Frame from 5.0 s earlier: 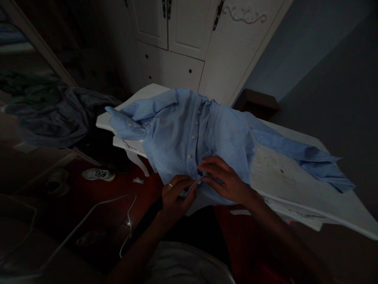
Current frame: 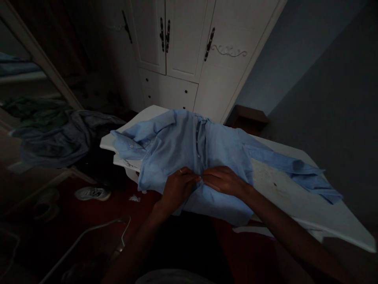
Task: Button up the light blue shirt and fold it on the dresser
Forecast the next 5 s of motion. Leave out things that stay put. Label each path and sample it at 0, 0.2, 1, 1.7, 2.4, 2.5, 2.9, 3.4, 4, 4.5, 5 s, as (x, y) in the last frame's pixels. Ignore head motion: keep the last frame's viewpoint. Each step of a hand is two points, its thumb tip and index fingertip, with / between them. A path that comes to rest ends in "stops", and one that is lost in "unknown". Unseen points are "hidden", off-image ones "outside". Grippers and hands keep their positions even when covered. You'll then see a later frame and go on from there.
left hand: (197, 178)/(202, 179) (196, 179)/(202, 178) (200, 183)/(201, 177) (199, 181)/(201, 177) (198, 182)/(201, 177) (198, 181)/(200, 177) (196, 178)/(198, 181) (182, 178)/(181, 175) (158, 170)/(156, 157) (199, 148)/(203, 145) (197, 131)/(191, 133)
right hand: (204, 180)/(203, 181) (205, 180)/(203, 182) (204, 180)/(202, 180) (206, 177)/(201, 177) (201, 179)/(201, 183) (200, 178)/(201, 181) (201, 179)/(204, 183) (213, 189)/(215, 166) (237, 204)/(242, 179) (224, 160)/(208, 151) (210, 133)/(200, 129)

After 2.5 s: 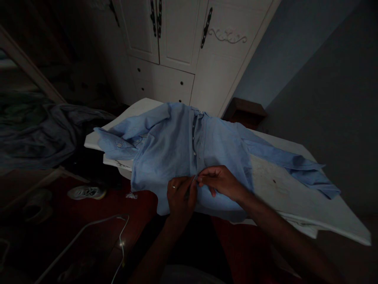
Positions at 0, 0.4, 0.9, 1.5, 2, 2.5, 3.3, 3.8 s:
left hand: (194, 183)/(196, 178) (192, 179)/(194, 182) (176, 179)/(175, 175) (151, 171)/(149, 156) (195, 146)/(199, 142) (193, 127)/(187, 129) (193, 123)/(194, 124) (199, 132)/(199, 128)
right hand: (196, 179)/(197, 182) (198, 180)/(200, 184) (210, 190)/(212, 165) (235, 203)/(241, 178) (222, 158)/(204, 149) (207, 128)/(196, 124) (200, 103)/(202, 104) (205, 122)/(198, 121)

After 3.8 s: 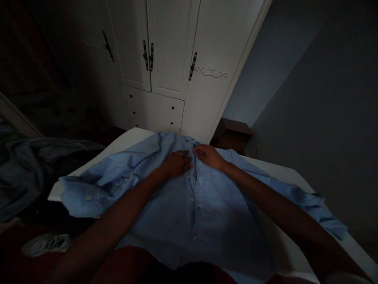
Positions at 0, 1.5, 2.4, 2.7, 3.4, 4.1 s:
light blue button-up shirt: (194, 197) (196, 200) (195, 200) (195, 200) (195, 206) (194, 198)
left hand: (193, 166)/(193, 159) (189, 178)/(191, 178) (191, 185)/(187, 167) (191, 185)/(187, 167) (194, 194)/(195, 194) (193, 200)/(197, 203)
right hand: (199, 154)/(192, 153) (203, 206)/(191, 209) (206, 206)/(198, 201) (208, 204)/(197, 207) (202, 198)/(198, 198) (201, 203)/(199, 202)

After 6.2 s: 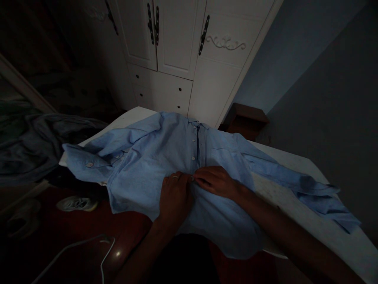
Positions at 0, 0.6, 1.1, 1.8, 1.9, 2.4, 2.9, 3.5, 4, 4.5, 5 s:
left hand: (187, 182)/(192, 181) (186, 182)/(191, 178) (187, 182)/(192, 177) (189, 179)/(187, 172) (188, 178)/(185, 172) (186, 181)/(182, 168) (169, 185)/(159, 163) (189, 160)/(192, 162) (192, 159)/(193, 160) (192, 159)/(197, 152) (192, 157)/(196, 153)
right hand: (196, 180)/(193, 180) (194, 181)/(192, 183) (193, 181)/(193, 183) (194, 183)/(194, 185) (194, 182)/(195, 184) (193, 183)/(195, 172) (214, 193)/(218, 167) (200, 158)/(188, 152) (197, 157)/(194, 158) stops

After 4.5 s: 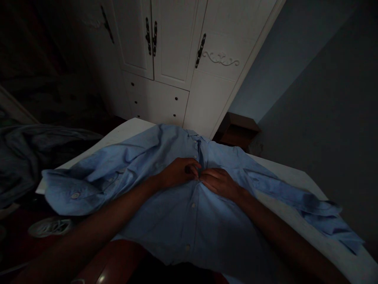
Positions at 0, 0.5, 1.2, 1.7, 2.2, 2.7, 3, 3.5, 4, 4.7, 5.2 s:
left hand: (196, 178)/(201, 171) (196, 177)/(200, 172) (198, 185)/(200, 174) (197, 181)/(197, 181) (199, 178)/(197, 180) (201, 178)/(198, 180) (199, 178)/(196, 178) (199, 178)/(198, 179) (200, 179)/(197, 180) (199, 181)/(199, 179) (200, 180)/(200, 179)

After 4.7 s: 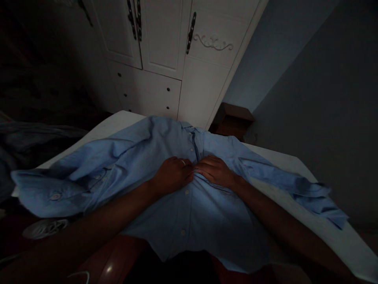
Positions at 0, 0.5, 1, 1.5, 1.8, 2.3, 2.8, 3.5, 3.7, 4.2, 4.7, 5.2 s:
light blue button-up shirt: (191, 183) (192, 183) (192, 183) (193, 184) (192, 184) (192, 184) (192, 185) (191, 185) (190, 185) (190, 188) (188, 198) (186, 198)
left hand: (193, 173)/(193, 171) (193, 171)/(195, 170) (194, 171)/(196, 168) (195, 171)/(196, 171) (195, 170)/(193, 170) (195, 168)/(193, 169) (195, 164)/(194, 163) (192, 165)/(191, 168) (191, 164)/(192, 158) (175, 168)/(170, 150) (199, 203)/(197, 175) (196, 195)/(191, 173)
right hand: (197, 172)/(194, 170) (202, 168)/(193, 169) (201, 167)/(193, 168) (201, 166)/(194, 169) (203, 161)/(200, 160) (197, 168)/(196, 170) (195, 170)/(196, 171) (191, 171)/(195, 173) (192, 169)/(195, 170) (218, 192)/(219, 169) (205, 183)/(206, 163) (193, 167)/(186, 156)

